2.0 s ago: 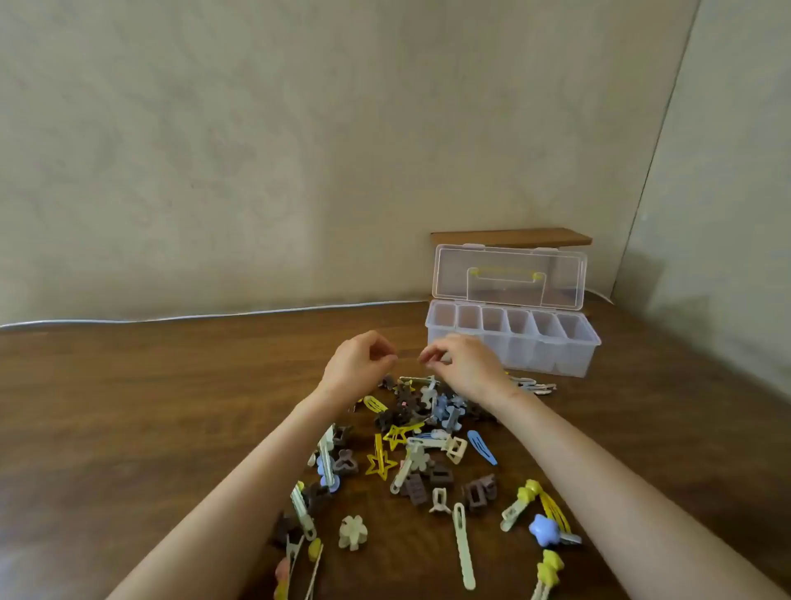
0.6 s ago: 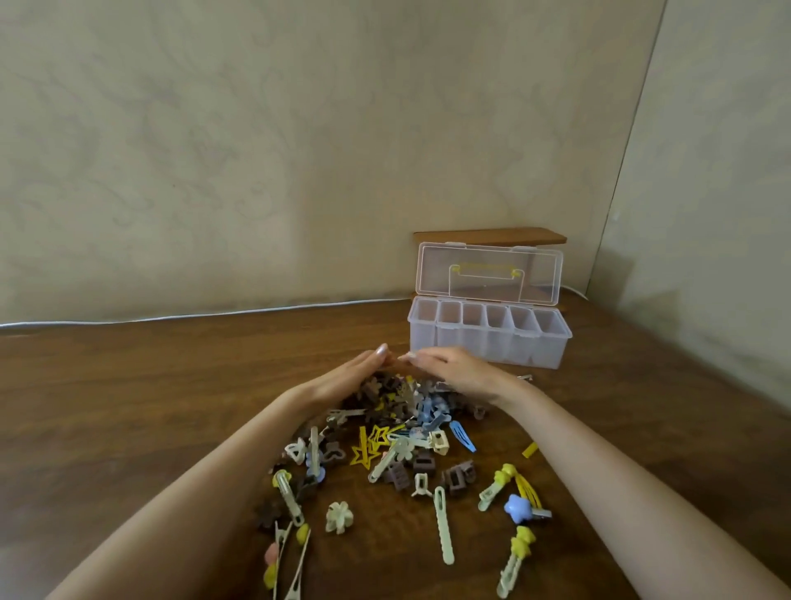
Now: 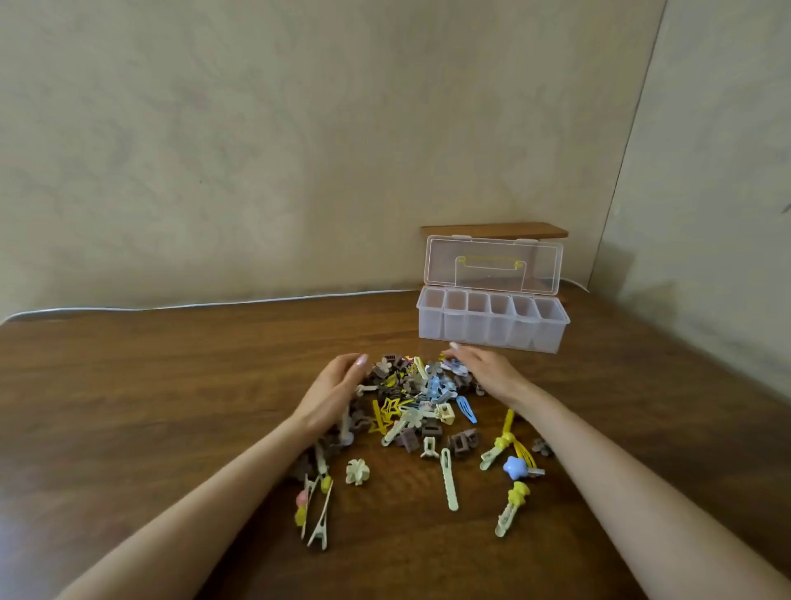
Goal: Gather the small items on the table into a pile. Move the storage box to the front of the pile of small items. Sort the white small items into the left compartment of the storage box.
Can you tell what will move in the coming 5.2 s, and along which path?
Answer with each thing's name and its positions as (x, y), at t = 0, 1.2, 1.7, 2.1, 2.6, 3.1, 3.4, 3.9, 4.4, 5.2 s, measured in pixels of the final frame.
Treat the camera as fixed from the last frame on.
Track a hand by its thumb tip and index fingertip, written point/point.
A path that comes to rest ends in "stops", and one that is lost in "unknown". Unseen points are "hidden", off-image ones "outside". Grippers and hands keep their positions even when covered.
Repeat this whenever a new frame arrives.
clear plastic storage box: (492, 306) (492, 306) (492, 306) (492, 306) (492, 306) (491, 308) (459, 330) (439, 344) stops
bunch of assorted hair clips: (410, 402) (413, 404) (417, 407) (419, 408) (428, 432) stops
slim white hair clip: hidden (425, 369) (427, 364) (433, 364) (450, 391) (450, 391) (450, 391) (450, 391) (449, 387) (373, 326)
white scalloped hair clip with yellow ornament: hidden hidden (397, 435) (397, 438) (409, 478) stops
long white scalloped hair clip: (449, 479) (449, 479) (414, 458) (412, 461) (429, 501) stops
white hair clip with pink and yellow stars: (304, 506) (352, 469) (358, 453) (347, 468) stops
white hair clip with two yellow ornaments: (510, 508) (510, 508) (445, 460) (446, 467) (462, 535) (462, 558) stops
blue star hair clip: (518, 468) (465, 460) (458, 445) (473, 499) stops
white rectangular claw clip: (429, 448) hidden hidden (431, 442) (444, 482) stops
left hand: (366, 356)/(366, 354) (412, 411)/(373, 356) (403, 346)/(403, 347) (411, 337)/(414, 352) (400, 341)/(408, 362) (433, 350)/(432, 344) (398, 339)/(398, 329) (378, 347)/(381, 349) (370, 352)/(372, 349) (370, 326)/(362, 322)
right hand: (451, 345)/(440, 352) (439, 377)/(450, 341) (436, 473)/(437, 369) (425, 339)/(419, 343) (442, 343)/(433, 343) (486, 329)/(478, 312) (477, 332)/(459, 330) (448, 359)/(445, 361) (442, 380)/(444, 385) (444, 367)/(440, 364)

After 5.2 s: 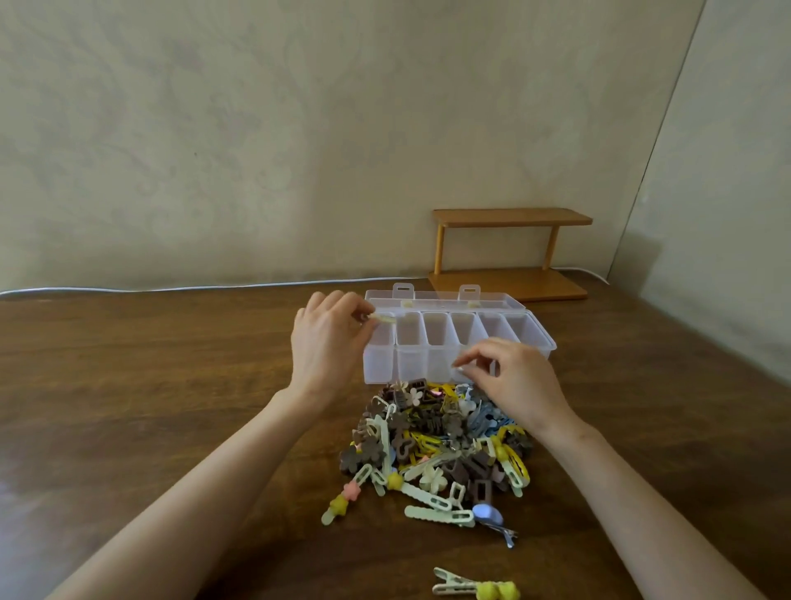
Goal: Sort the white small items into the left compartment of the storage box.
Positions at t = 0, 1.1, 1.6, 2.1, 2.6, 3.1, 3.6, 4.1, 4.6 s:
slim white hair clip: (379, 318) (377, 339) hidden hidden hidden hidden hidden hidden hidden
white hair clip with small pink and yellow ornaments: (424, 466) (424, 466) (424, 466) (423, 464) (419, 456) (387, 360) (384, 347) (381, 366) (381, 366)
left hand: (376, 318)/(368, 312) (383, 314)/(378, 322) (416, 341)/(415, 333) (431, 473)/(416, 452) (409, 444)/(402, 434) (372, 349)/(369, 346) (381, 326)/(370, 326) (371, 333)/(371, 318) (403, 459)/(395, 443)
right hand: (458, 366)/(453, 362) (449, 370)/(453, 371) (456, 378)/(460, 374) (476, 395)/(475, 397) (474, 401)/(471, 403) (470, 406)/(467, 404) (471, 410)/(468, 414) (472, 408)/(468, 412) (466, 414)/(463, 416)

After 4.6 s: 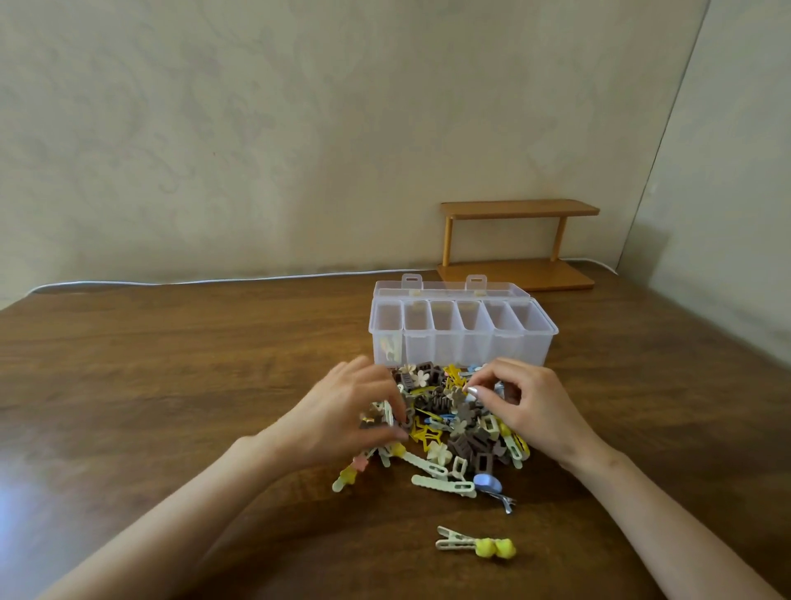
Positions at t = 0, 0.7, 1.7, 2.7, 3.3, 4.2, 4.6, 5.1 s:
white scalloped hair clip with yellow ornament: (419, 461) (425, 402) (388, 342) (388, 342) hidden hidden hidden hidden
long white scalloped hair clip: (442, 485) (442, 485) (442, 473) (393, 295) hidden hidden hidden hidden
white hair clip with blue ornament: (390, 417) (390, 417) (390, 417) (393, 427) (381, 391) (409, 310) (389, 342) hidden
left hand: (410, 431)/(403, 417) (408, 404)/(404, 400) (356, 302)/(353, 310) (392, 398)/(382, 390) (369, 361)/(364, 365) (380, 398)/(363, 399) (370, 383)/(358, 385) (392, 411)/(383, 394)
right hand: (470, 393)/(467, 395) (460, 399)/(458, 399) (426, 466)/(433, 457) (395, 289)/(397, 301) (371, 353)/(372, 350) (409, 290)/(409, 284) (392, 290)/(391, 279) (416, 316)/(402, 315)

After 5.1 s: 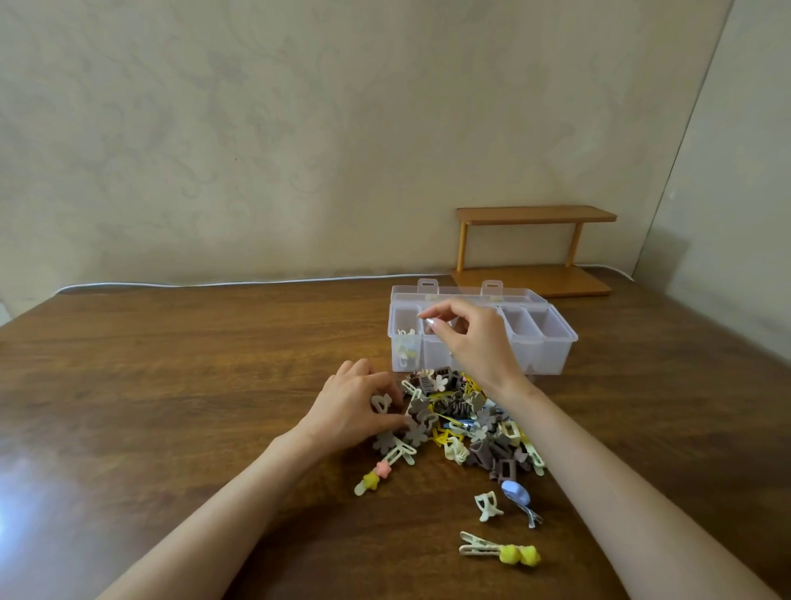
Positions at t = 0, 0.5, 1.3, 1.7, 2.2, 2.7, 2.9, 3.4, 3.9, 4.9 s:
white alligator hair clip: (407, 412) (402, 387) (422, 306) (406, 336) (406, 336) hidden hidden hidden hidden hidden
white alligator hair clip: hidden hidden (415, 392) (410, 397) (404, 372) (392, 363) (410, 344) (418, 306) (406, 341) hidden
white hair clip with orange ornament: (402, 448) (402, 448) (402, 448) (402, 448) (402, 448) (402, 448) (402, 448) (402, 448) (390, 438) (374, 366)
left hand: (411, 416)/(402, 398) (386, 378)/(382, 379) (403, 388)/(404, 367) (400, 393)/(395, 379) (380, 364)/(377, 364) (378, 355)/(378, 357) (382, 357)/(376, 360) (385, 426)/(388, 418) (385, 432)/(395, 419) (364, 357)/(360, 350)
right hand: (435, 321)/(421, 320) (423, 341)/(414, 340) (436, 304)/(429, 289) (424, 297)/(405, 285) (421, 311)/(408, 310) (395, 365)/(378, 343) (406, 349)/(391, 316) (419, 295)/(410, 290) (417, 300)/(406, 303) (378, 364)/(383, 360)

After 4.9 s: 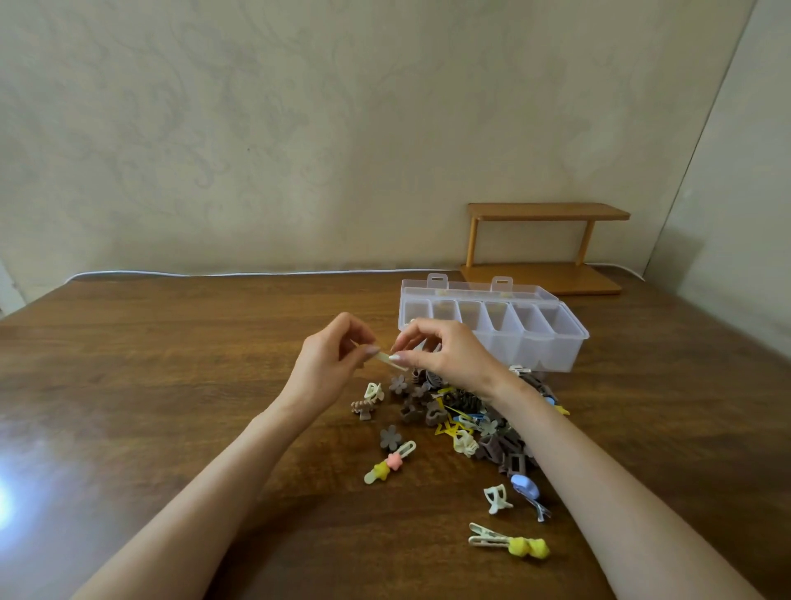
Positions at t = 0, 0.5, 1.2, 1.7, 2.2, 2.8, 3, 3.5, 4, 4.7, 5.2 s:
white hair clip with orange ornament: (386, 358) (414, 326) (415, 330) (415, 330) (415, 330) hidden hidden hidden hidden hidden hidden
white hair clip with pink and yellow stars: (389, 463) (389, 463) (389, 463) (389, 465) (387, 436) (397, 380) (398, 365) (406, 297) (418, 328) stops
left hand: (375, 349)/(371, 342) (383, 346)/(375, 344) (410, 376)/(396, 379) (423, 440)/(406, 421) (417, 435)/(411, 430) (391, 350)/(386, 358) (384, 344)/(378, 348) (398, 270)/(394, 276) (422, 292)/(420, 285) (425, 330)/(429, 323) (407, 357)/(415, 355)
right hand: (389, 356)/(394, 353) (428, 315)/(430, 309) (428, 292)/(425, 304) (434, 310)/(429, 322) (447, 307)/(440, 322) (457, 307)/(449, 319) (458, 306)/(449, 320) (464, 308)/(456, 318) (464, 309)/(457, 320) (474, 310)/(468, 321) (419, 373)/(431, 365)

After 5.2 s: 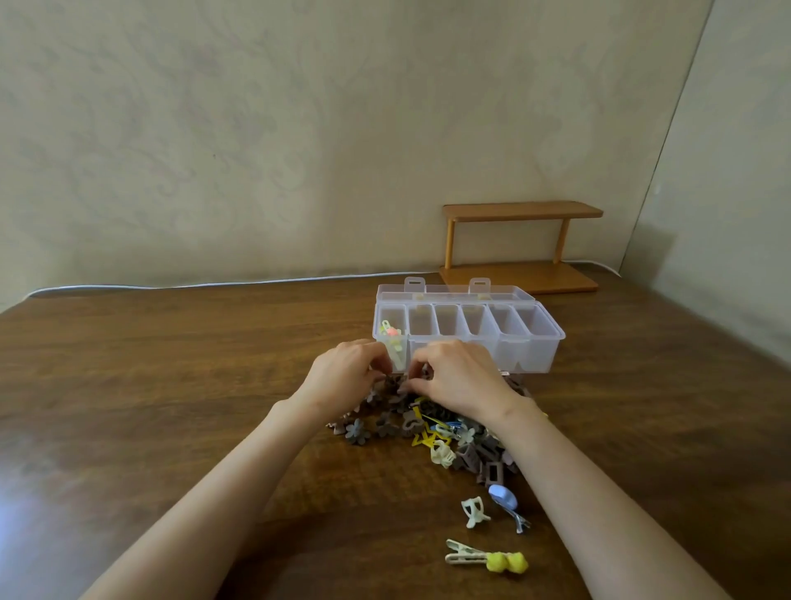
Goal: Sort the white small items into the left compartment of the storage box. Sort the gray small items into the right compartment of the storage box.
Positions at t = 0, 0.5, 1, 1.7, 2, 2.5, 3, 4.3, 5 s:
gray flower claw clip: (376, 396) (378, 396) (383, 393) (387, 396) (389, 389) (524, 308) (536, 355) hidden hidden
small gray claw clip: hidden hidden hidden hidden hidden (404, 384) (404, 384) (546, 316) hidden
left hand: (382, 365)/(391, 363) (382, 400)/(376, 385) (378, 377)/(381, 374) (384, 396)/(377, 383) (378, 375)/(373, 372) (407, 362)/(402, 363) (412, 367)/(409, 369) (406, 370)/(405, 362) (398, 369)/(403, 362)
right hand: (395, 381)/(408, 372) (408, 384)/(403, 377) (406, 380)/(407, 375) (389, 399)/(378, 385) (391, 393)/(387, 382) (527, 307)/(530, 306) (569, 299)/(564, 295) (552, 318)/(553, 317) (509, 326)/(504, 322)

